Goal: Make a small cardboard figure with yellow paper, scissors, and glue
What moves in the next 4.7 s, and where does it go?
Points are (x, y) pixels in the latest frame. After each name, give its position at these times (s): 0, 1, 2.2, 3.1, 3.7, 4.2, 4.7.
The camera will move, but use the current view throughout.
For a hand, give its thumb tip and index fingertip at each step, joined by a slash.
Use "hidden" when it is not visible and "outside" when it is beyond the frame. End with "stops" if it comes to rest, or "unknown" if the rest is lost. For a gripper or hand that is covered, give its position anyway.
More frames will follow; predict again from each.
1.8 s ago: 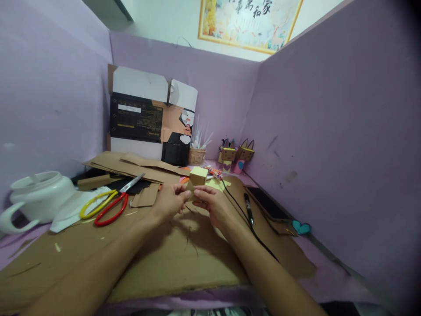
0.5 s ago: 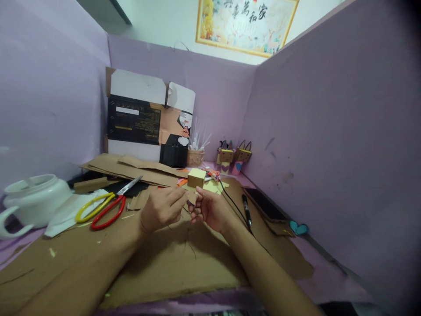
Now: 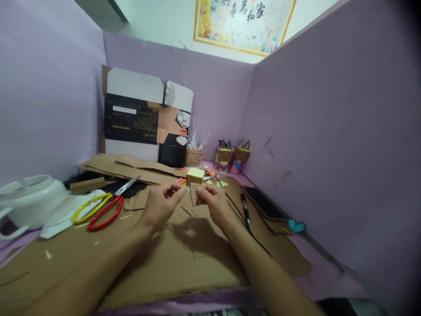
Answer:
small brown cardboard piece: (194, 193) (189, 197) (190, 198) (188, 211) (185, 213) (187, 210) (188, 202)
left hand: (184, 189)/(184, 192) (191, 197)/(188, 197) (190, 194)/(189, 201) (186, 201)/(184, 203) (186, 202)/(181, 204) (188, 200)/(185, 203) (189, 202)/(188, 200)
right hand: (196, 189)/(198, 199) (189, 199)/(190, 205) (189, 201)/(190, 199) (184, 207)/(190, 208) (182, 210)/(188, 211) (185, 206)/(189, 207) (186, 203)/(189, 201)

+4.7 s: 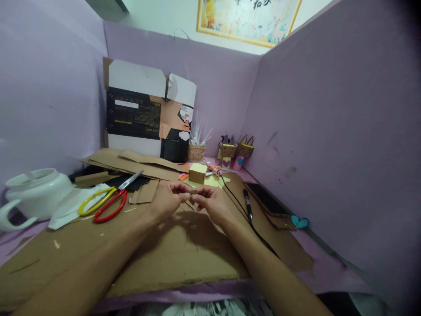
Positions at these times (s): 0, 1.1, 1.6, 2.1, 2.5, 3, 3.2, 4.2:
scissors with red and yellow handles: (113, 196) (117, 193) (164, 188) (169, 194) (170, 195) (173, 202) stops
small brown cardboard piece: (191, 197) (195, 190) (197, 191) (194, 195) (195, 192) (198, 191) stops
left hand: (192, 196)/(192, 194) (125, 197)/(119, 192) (162, 194)/(168, 186) (171, 192)/(174, 192) (170, 192)/(174, 191) (174, 201)/(186, 191) (174, 201)/(186, 191) (174, 202)/(186, 195)
right hand: (189, 197)/(192, 195) (194, 190)/(200, 190) (196, 189)/(200, 188) (195, 194)/(196, 194) (196, 189)/(193, 190) (196, 190)/(197, 190) stops

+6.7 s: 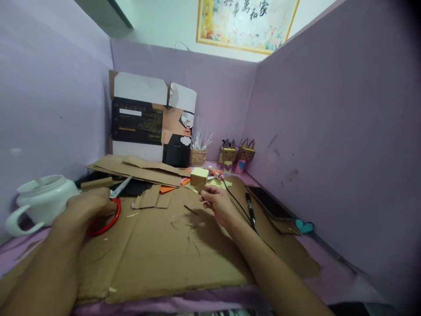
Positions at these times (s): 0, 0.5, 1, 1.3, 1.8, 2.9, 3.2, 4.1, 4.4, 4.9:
small brown cardboard piece: (201, 189) (198, 191) (197, 205) (200, 201) (194, 196) (192, 205) (195, 197) (194, 197) (191, 197) (197, 195)
small brown cardboard rectangle: (163, 201) (167, 199) (187, 197) (190, 198) (190, 197) (190, 206) (189, 205) (191, 200) (189, 199) (196, 198)
left hand: (113, 202)/(113, 199) (169, 200)/(163, 198) (185, 197)/(182, 199) (190, 199)/(185, 201) (191, 201)/(187, 201) (194, 202)/(187, 209) (195, 204)/(189, 207) (189, 205)/(190, 213) (191, 203)/(186, 215) (193, 198)/(185, 212)
right hand: (200, 194)/(202, 190) (200, 195)/(201, 190) (194, 199)/(200, 196) (194, 200)/(200, 193) (193, 197)/(196, 192) (190, 200)/(197, 203) (190, 198)/(192, 199) (192, 202)/(192, 199) (191, 202)/(190, 201) (195, 195)/(198, 200)

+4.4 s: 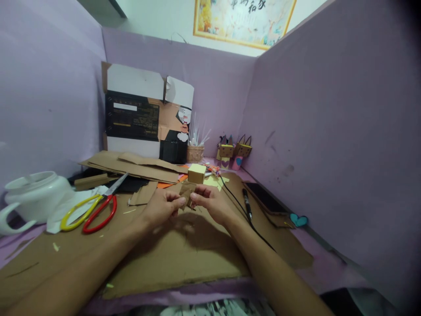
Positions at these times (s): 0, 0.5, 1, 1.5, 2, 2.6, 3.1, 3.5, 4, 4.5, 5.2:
small brown cardboard piece: (189, 193) (195, 191) (191, 197) (190, 198) (189, 200) (188, 205) (187, 205) (187, 205) (187, 206) (187, 206) (187, 195)
small brown cardboard rectangle: (187, 195) (193, 194) (190, 198) (188, 200) (189, 202) (188, 207) (187, 207) (187, 207) (186, 208) (186, 208) (187, 197)
right hand: (189, 197)/(187, 197) (192, 191)/(195, 195) (191, 188)/(191, 197) (189, 196)/(195, 200) (187, 197)/(196, 203) (188, 199)/(188, 200) (188, 201)/(194, 200) (188, 201)/(194, 202) (188, 200)/(195, 201) (187, 201)/(194, 201) (186, 198)/(189, 198)

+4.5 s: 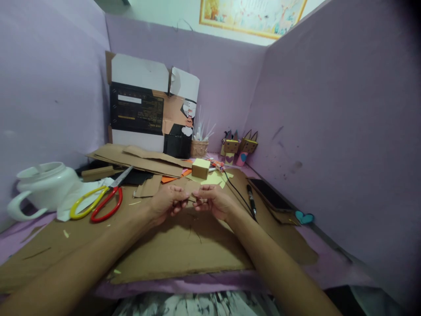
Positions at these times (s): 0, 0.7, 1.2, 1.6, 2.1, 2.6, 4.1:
small brown cardboard piece: (191, 199) (192, 189) (193, 187) (194, 189) (194, 190) (194, 189) (193, 197)
small brown cardboard rectangle: (191, 201) (191, 191) (192, 189) (193, 190) (193, 191) (193, 191) (192, 198)
right hand: (192, 194)/(199, 195) (191, 191)/(193, 191) (192, 191)/(194, 189) (192, 191)/(199, 191) (194, 187)/(194, 187) (190, 193)/(193, 191) (192, 193)/(201, 192)

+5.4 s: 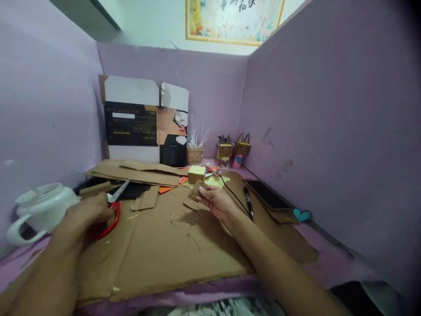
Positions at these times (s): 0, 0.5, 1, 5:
scissors with red and yellow handles: hidden (135, 184) (171, 201) hidden
small brown cardboard piece: (196, 191) (199, 188) (210, 179) (207, 183)
small brown cardboard rectangle: (195, 193) (198, 189) (208, 180) (206, 184)
right hand: (196, 190)/(203, 187) (198, 186)/(204, 185) (209, 176)/(214, 175) (204, 182)/(211, 172)

